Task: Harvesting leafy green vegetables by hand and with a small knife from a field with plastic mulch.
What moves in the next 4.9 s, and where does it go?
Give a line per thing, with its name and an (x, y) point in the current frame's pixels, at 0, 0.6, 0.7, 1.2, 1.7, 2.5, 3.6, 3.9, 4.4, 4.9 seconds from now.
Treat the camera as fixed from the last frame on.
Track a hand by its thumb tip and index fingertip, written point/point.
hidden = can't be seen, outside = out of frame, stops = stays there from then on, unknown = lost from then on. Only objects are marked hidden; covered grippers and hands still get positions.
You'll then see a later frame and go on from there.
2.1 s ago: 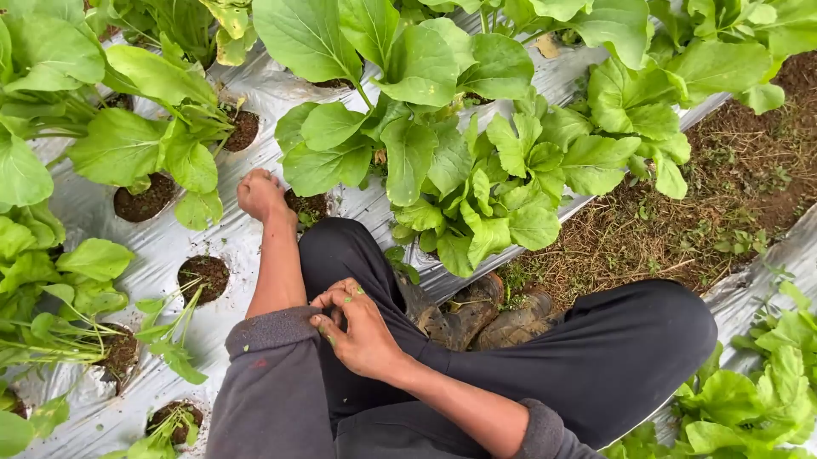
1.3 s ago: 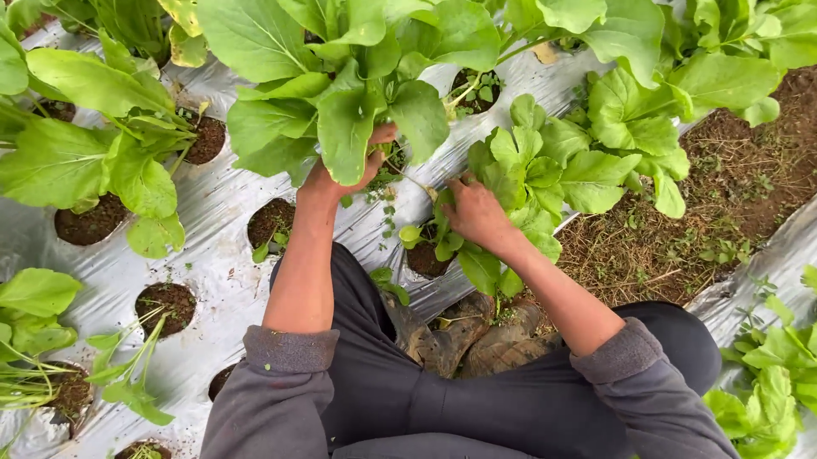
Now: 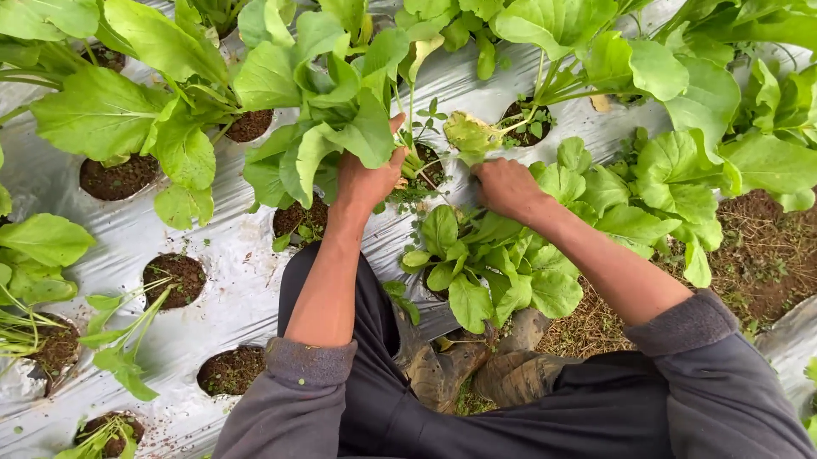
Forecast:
right hand: (483, 191)/(480, 188) (453, 134)/(450, 132) (462, 133)/(463, 109) (458, 162)/(422, 160) (454, 151)/(424, 141) (461, 158)/(452, 147) (430, 167)/(435, 168) (445, 170)/(446, 175) (453, 161)/(447, 158) (449, 179)/(443, 175)

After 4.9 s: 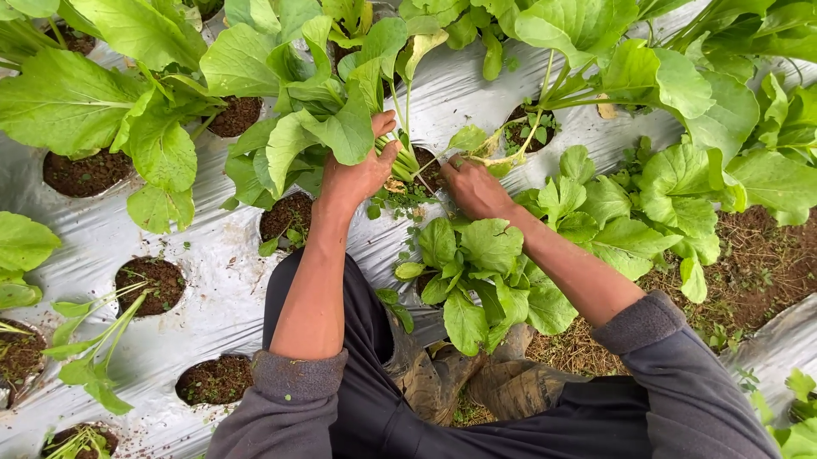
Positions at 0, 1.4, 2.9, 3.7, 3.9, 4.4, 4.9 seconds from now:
large leafy green plant: (319, 93) (318, 95) (348, 99) (340, 81) (331, 86) (325, 107) (325, 109)
left hand: (400, 146)/(393, 116) (402, 145)/(397, 118) (432, 150)/(436, 126) (442, 155)/(438, 145) (426, 157)/(425, 143) (412, 154)/(410, 128) (413, 153)/(411, 124)
right hand: (450, 184)/(444, 179) (433, 182)/(430, 174) (490, 101)/(492, 109) (449, 136)/(429, 158) (451, 147)/(445, 174) (418, 238)/(421, 245) (431, 185)/(427, 178)

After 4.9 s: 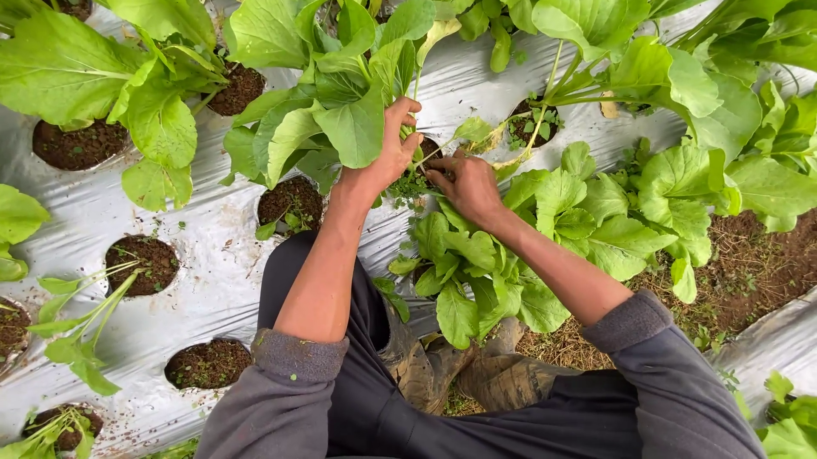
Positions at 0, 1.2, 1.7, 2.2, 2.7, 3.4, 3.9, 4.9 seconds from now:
large leafy green plant: (332, 89) (341, 80) (346, 74) (335, 75) (330, 80) stops
handful of small weeds and leaf scraps: hidden (471, 129) (442, 141) hidden hidden hidden hidden hidden
left hand: (419, 139)/(418, 110) (443, 127)/(439, 127) (436, 144)/(437, 139) (435, 136)/(416, 114) (432, 134)/(414, 109) (432, 134)/(412, 107) stops
right hand: (433, 174)/(429, 167) (508, 78)/(488, 89) (452, 113)/(425, 111) (457, 147)/(452, 168) (439, 191)/(440, 194) (419, 198)/(425, 186) (440, 174)/(435, 168) (443, 182)/(434, 166)

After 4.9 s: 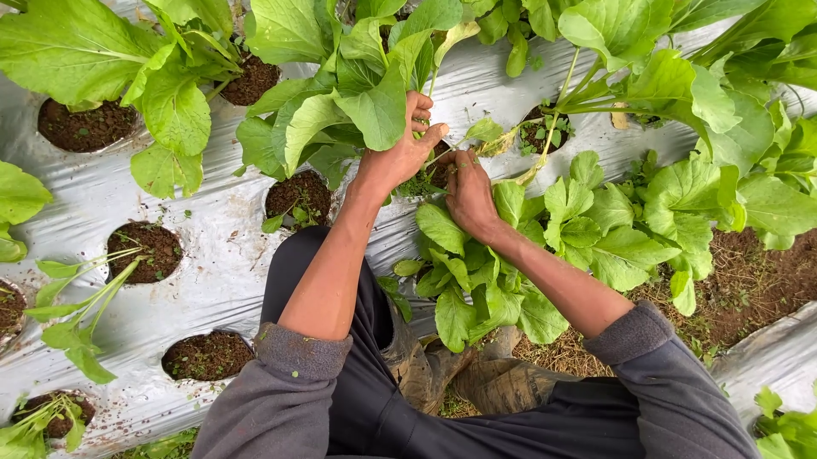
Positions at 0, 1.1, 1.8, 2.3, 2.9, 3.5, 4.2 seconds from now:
handful of small weeds and leaf scraps: hidden hidden (447, 185) (431, 190) (443, 184) (455, 173) (450, 170)
right hand: (453, 181)/(446, 165) (448, 183)/(439, 179) (445, 183)/(443, 180) (419, 192)/(427, 190) (441, 184)/(437, 175) (450, 171)/(444, 170) (440, 168)/(441, 164)

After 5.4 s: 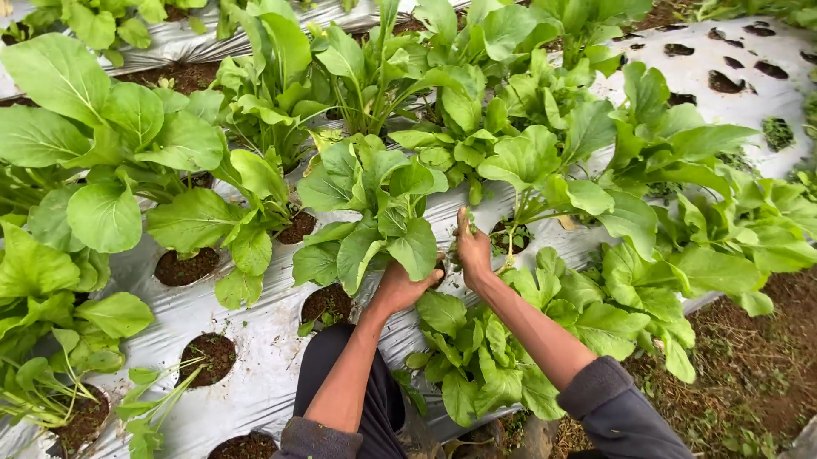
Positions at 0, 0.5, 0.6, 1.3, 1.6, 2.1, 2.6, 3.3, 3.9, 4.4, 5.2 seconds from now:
large leafy green plant: (370, 210) (375, 219) (375, 219) (375, 219) (375, 219) (375, 219) (392, 212) stops
handful of small weeds and leaf scraps: (465, 229) (432, 280) (432, 283) (463, 280) (433, 289) (454, 274) (433, 284) (455, 288) (424, 288) (393, 317) (423, 300)
left hand: (444, 268)/(432, 250) (421, 296)/(414, 285) (421, 300)/(424, 295) (441, 311)/(440, 294) (427, 297)/(427, 295) (404, 279)/(398, 264) (410, 246)/(404, 249) (401, 249)/(399, 247) (404, 249)/(399, 249) (408, 249)/(401, 247) (408, 247)/(402, 240)
right hand: (466, 220)/(457, 236) (445, 276)/(436, 274) (442, 268)/(434, 275) (490, 265)/(471, 273) (442, 276)/(432, 278) (439, 276)/(447, 283) (422, 289)/(420, 283) (454, 283)/(456, 284) (407, 287)/(411, 297) (382, 312)/(384, 317) (416, 297)/(414, 292)

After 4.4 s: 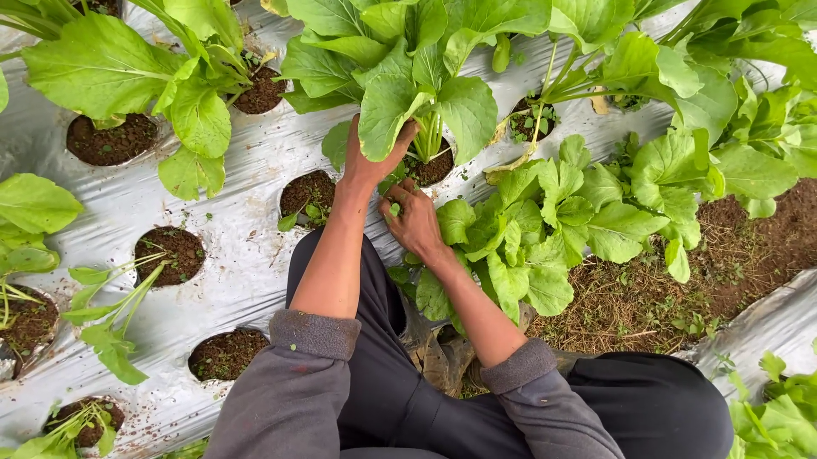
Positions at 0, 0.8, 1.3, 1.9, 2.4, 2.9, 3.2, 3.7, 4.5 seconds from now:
large leafy green plant: (402, 64) (400, 65) (401, 65) (402, 65) (403, 64) (421, 64) stops
handful of small weeds and leaf scraps: (396, 207) (426, 187) (467, 181) (427, 181) (433, 187) (412, 191) (429, 191) (456, 191) (410, 190)
left hand: (418, 123)/(409, 119) (421, 120)/(413, 109) (418, 120)/(414, 112) (419, 121)/(412, 112) (421, 120)/(412, 114) (425, 119)/(414, 122) (428, 121)/(419, 123) (430, 123)/(422, 121) (434, 126)/(426, 120)
right hand: (383, 200)/(384, 205) (419, 182)/(416, 177) (480, 168)/(461, 186) (417, 173)/(420, 177) (419, 181)/(427, 167) (412, 184)/(409, 163) (408, 183)/(407, 163) (452, 170)/(440, 181) (405, 176)/(407, 174)

